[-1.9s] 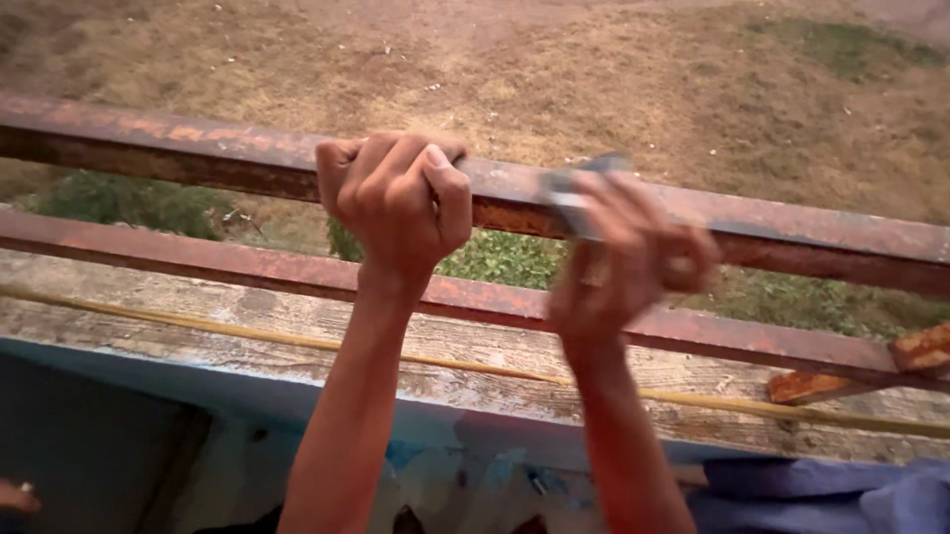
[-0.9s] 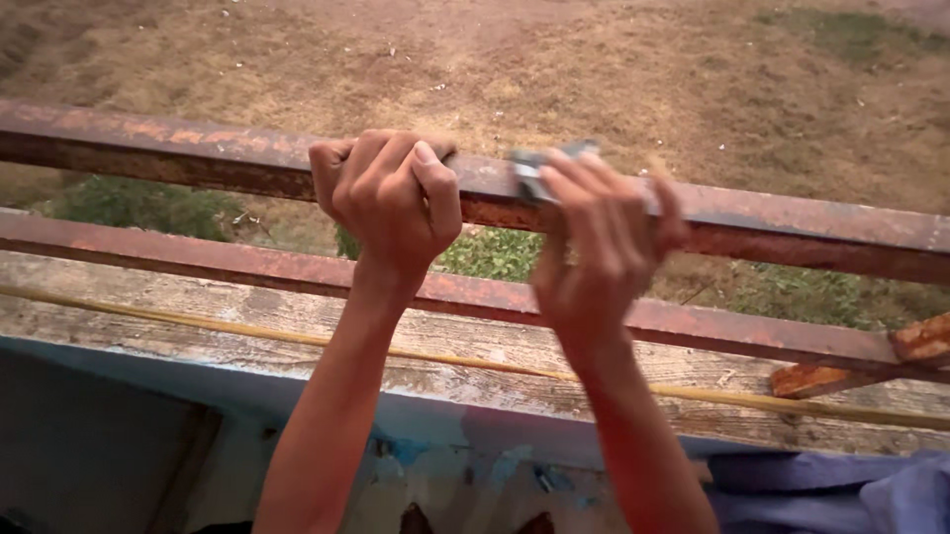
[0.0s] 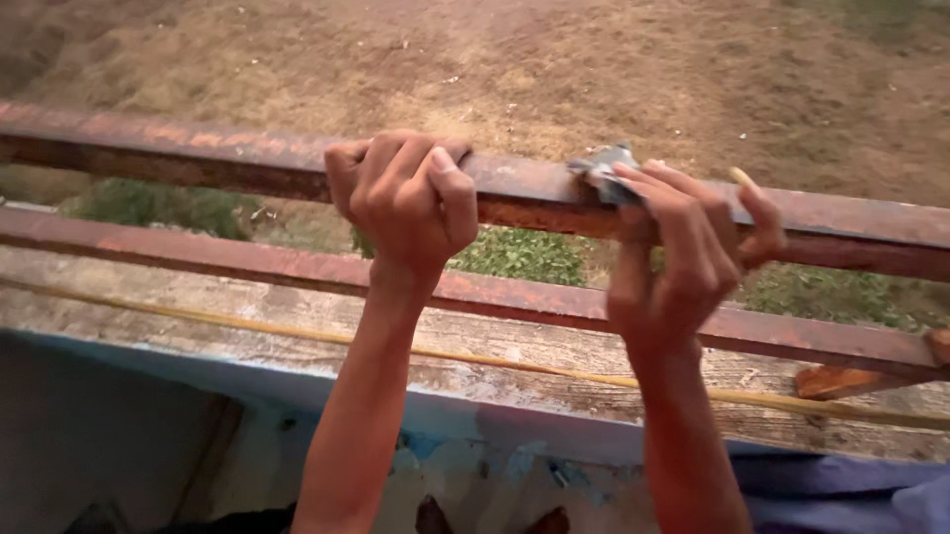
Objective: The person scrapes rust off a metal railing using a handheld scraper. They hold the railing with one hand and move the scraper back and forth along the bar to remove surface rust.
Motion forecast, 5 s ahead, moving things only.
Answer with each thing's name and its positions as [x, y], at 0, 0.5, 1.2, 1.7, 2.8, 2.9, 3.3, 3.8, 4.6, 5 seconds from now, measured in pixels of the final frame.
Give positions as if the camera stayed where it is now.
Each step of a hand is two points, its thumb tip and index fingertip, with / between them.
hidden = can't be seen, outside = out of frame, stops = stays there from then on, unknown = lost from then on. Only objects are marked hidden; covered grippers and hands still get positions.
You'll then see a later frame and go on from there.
folded gray sandpaper scraper: [609, 174] [579, 176] [576, 177] [649, 177] [590, 177] [505, 173] [669, 193] [754, 197] [737, 193] [921, 212]
left hand: [436, 149]/[459, 156] [440, 151]/[464, 153] [436, 157]/[456, 166] [436, 151]/[462, 154] [431, 158]/[463, 154] [434, 155]/[460, 149] [428, 152]/[461, 149] [422, 158]/[459, 143] [417, 149]/[451, 145] [410, 156]/[449, 146]
right hand: [636, 188]/[625, 189] [606, 187]/[597, 187] [601, 191]/[587, 191] [673, 190]/[663, 186] [601, 198]/[592, 190] [532, 208]/[523, 191] [662, 184]/[658, 181] [777, 214]/[773, 206] [747, 204]/[748, 199] [918, 225]/[912, 219]

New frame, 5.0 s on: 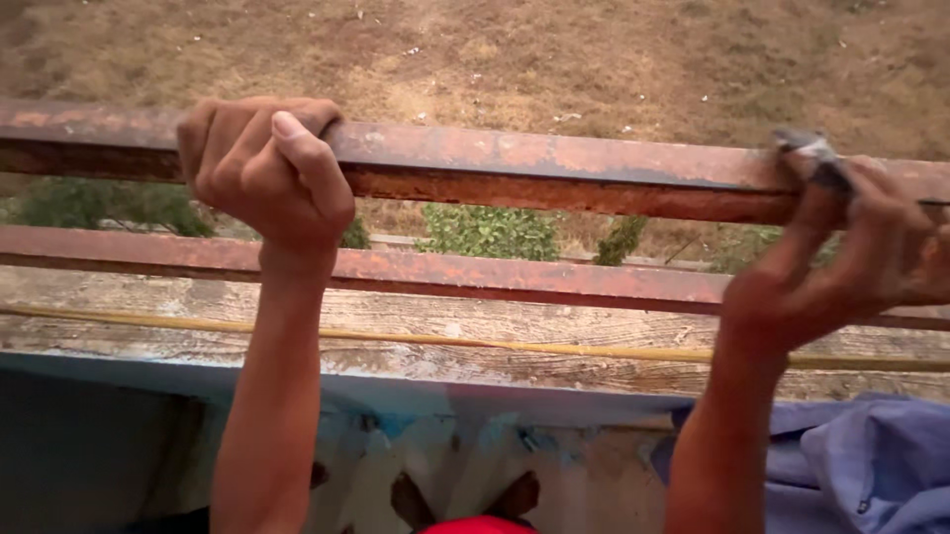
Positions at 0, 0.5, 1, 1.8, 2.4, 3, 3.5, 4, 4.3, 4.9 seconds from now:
folded gray sandpaper scraper: [807, 157] [554, 151] [551, 149] [720, 148] [760, 160] [807, 161] [732, 157] [669, 153] stops
left hand: [273, 123]/[330, 111] [276, 116]/[335, 108] [273, 121]/[330, 112] [271, 128]/[324, 106] [264, 126]/[318, 116] [261, 136]/[311, 123] [260, 141]/[312, 130] [262, 124]/[306, 122] [270, 130]/[320, 117] [273, 123]/[313, 116]
right hand: [804, 170]/[801, 165] [578, 171]/[572, 163] [568, 175]/[562, 180] [733, 159]/[724, 166] [781, 171]/[774, 168] [820, 176]/[811, 170] [750, 178]/[737, 178] [705, 178]/[686, 176] [684, 164]/[668, 160] [683, 168]/[674, 167]

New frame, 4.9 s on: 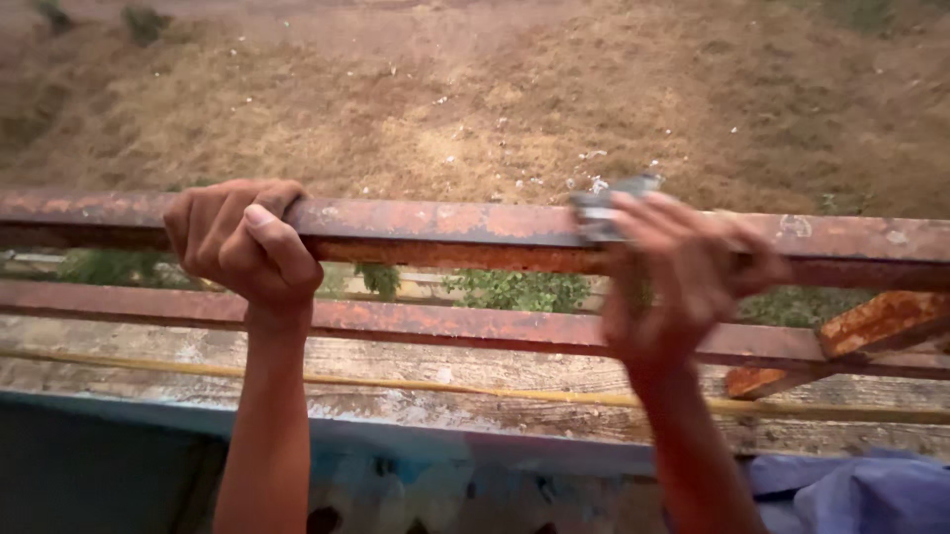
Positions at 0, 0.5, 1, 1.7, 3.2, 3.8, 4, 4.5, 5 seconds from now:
folded gray sandpaper scraper: [612, 209] [654, 216] [599, 210] [586, 213] [581, 206] [590, 208] [607, 213] [600, 211] [589, 205]
left hand: [253, 204]/[295, 193] [247, 207]/[290, 198] [248, 217]/[301, 207] [260, 206]/[304, 193] [314, 191]/[321, 221] [321, 201]/[340, 206] [325, 207]/[351, 202] [332, 187]/[347, 203] [340, 193]/[351, 210]
right hand: [625, 229]/[619, 227] [673, 229]/[660, 226] [605, 215]/[592, 206] [607, 252]/[593, 239] [594, 230]/[586, 224] [606, 234]/[596, 227] [632, 233]/[616, 231] [616, 236]/[607, 236] [600, 239]/[594, 238]

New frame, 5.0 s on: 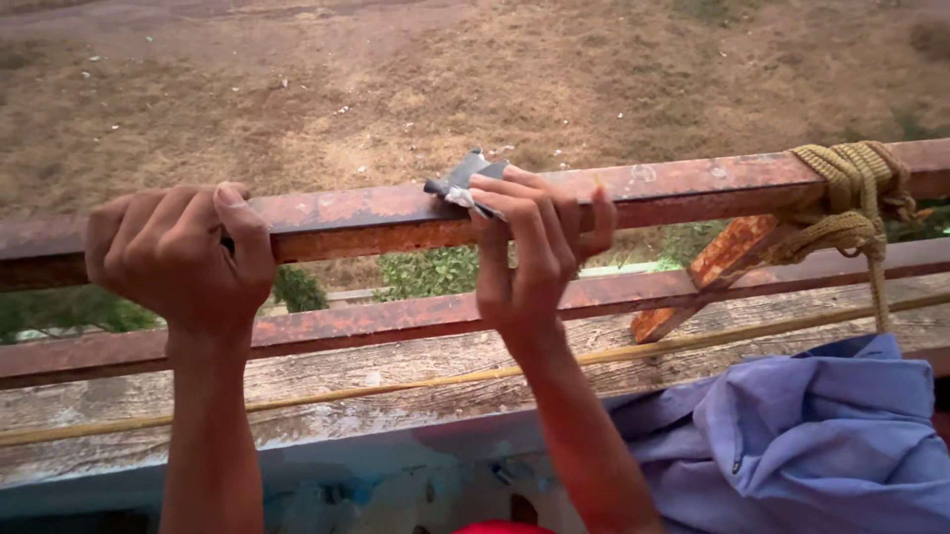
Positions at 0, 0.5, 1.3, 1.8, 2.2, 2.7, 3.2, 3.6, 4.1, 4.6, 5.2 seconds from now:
folded gray sandpaper scraper: [468, 181] [481, 178] [612, 177] [554, 184] [461, 197] [436, 189] [446, 203] [362, 206] [379, 212] [404, 202] [438, 190]
left hand: [208, 201]/[228, 219] [204, 195]/[231, 211] [205, 192]/[243, 201] [217, 185]/[245, 203] [220, 183]/[252, 201] [216, 181]/[249, 192] [205, 195]/[248, 193] [206, 197]/[242, 197] [199, 198]/[240, 194] [200, 194]/[233, 193] [202, 199]/[229, 200]
right hand: [483, 212]/[478, 213] [494, 198]/[493, 195] [635, 184]/[623, 193] [571, 194]/[562, 197] [478, 228]/[478, 224] [461, 212]/[457, 215] [480, 242]/[474, 233] [388, 226]/[385, 226] [422, 234]/[414, 227] [434, 234]/[423, 233] [466, 203]/[461, 201]

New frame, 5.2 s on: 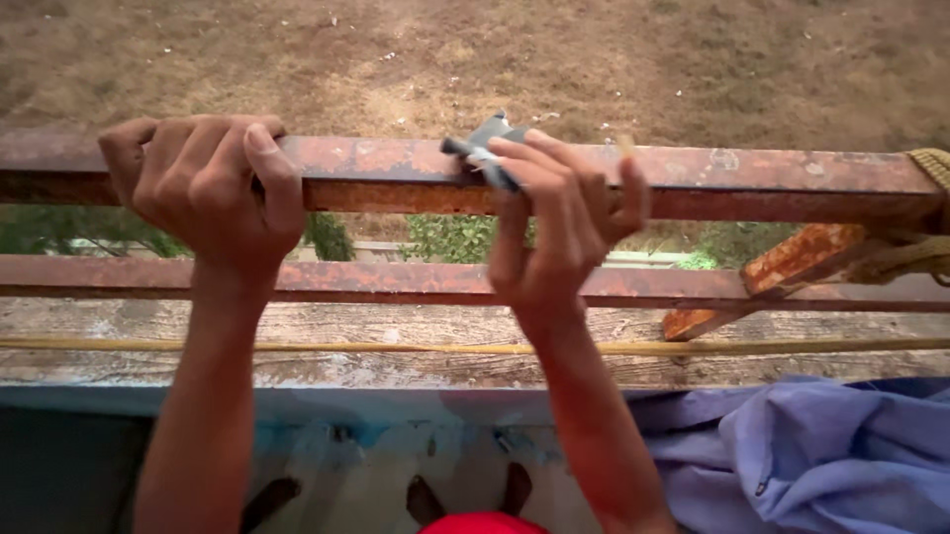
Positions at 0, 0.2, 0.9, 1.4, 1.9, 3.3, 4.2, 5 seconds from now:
folded gray sandpaper scraper: [487, 151] [685, 143] [669, 140] [649, 131] [666, 158] [531, 141] [457, 141] [649, 145]
left hand: [240, 133]/[268, 137] [242, 137]/[272, 131] [255, 123]/[274, 131] [279, 111]/[279, 119] [277, 115]/[276, 123] [280, 119]/[286, 127] [282, 121]/[291, 126] [237, 141]/[272, 134]
right hand: [515, 169]/[510, 167] [690, 169]/[681, 163] [673, 157]/[655, 152] [649, 134]/[627, 145] [672, 177]/[654, 182] [574, 141]/[566, 141] [506, 187]/[503, 189] [665, 144]/[652, 144]

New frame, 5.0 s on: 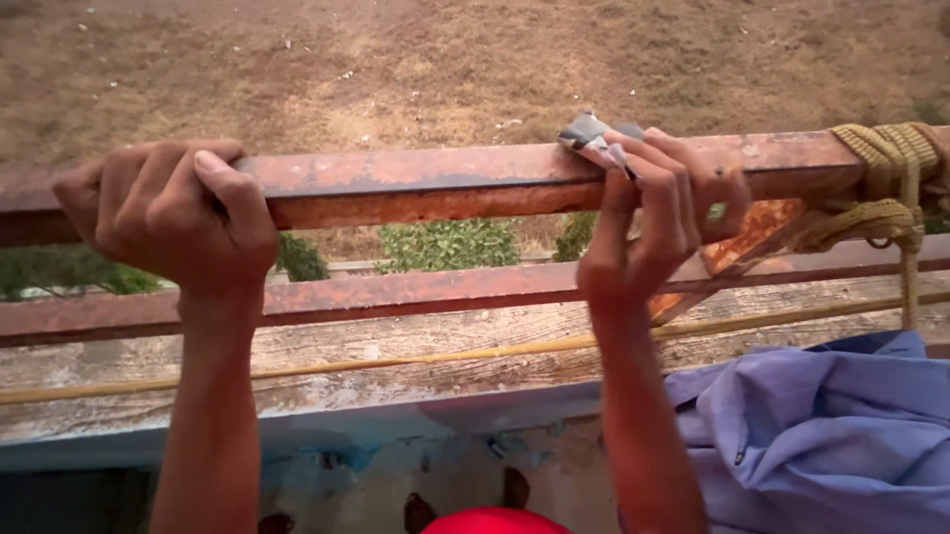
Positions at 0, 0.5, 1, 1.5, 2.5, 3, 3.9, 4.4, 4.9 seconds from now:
folded gray sandpaper scraper: [600, 141] [623, 141] [624, 146] [638, 145] [590, 142] [605, 138] [609, 143] [643, 139] [599, 141]
left hand: [195, 167]/[230, 159] [186, 177]/[220, 163] [180, 188]/[219, 167] [196, 183]/[231, 171] [203, 157]/[238, 162] [209, 151]/[242, 157] [198, 165]/[239, 158] stops
right hand: [614, 140]/[603, 140] [641, 156]/[623, 152] [643, 151]/[627, 147] [649, 160]/[635, 149] [610, 143]/[593, 150] [626, 145]/[610, 157] [648, 153]/[625, 153] [682, 152]/[657, 165] [630, 151]/[616, 155]

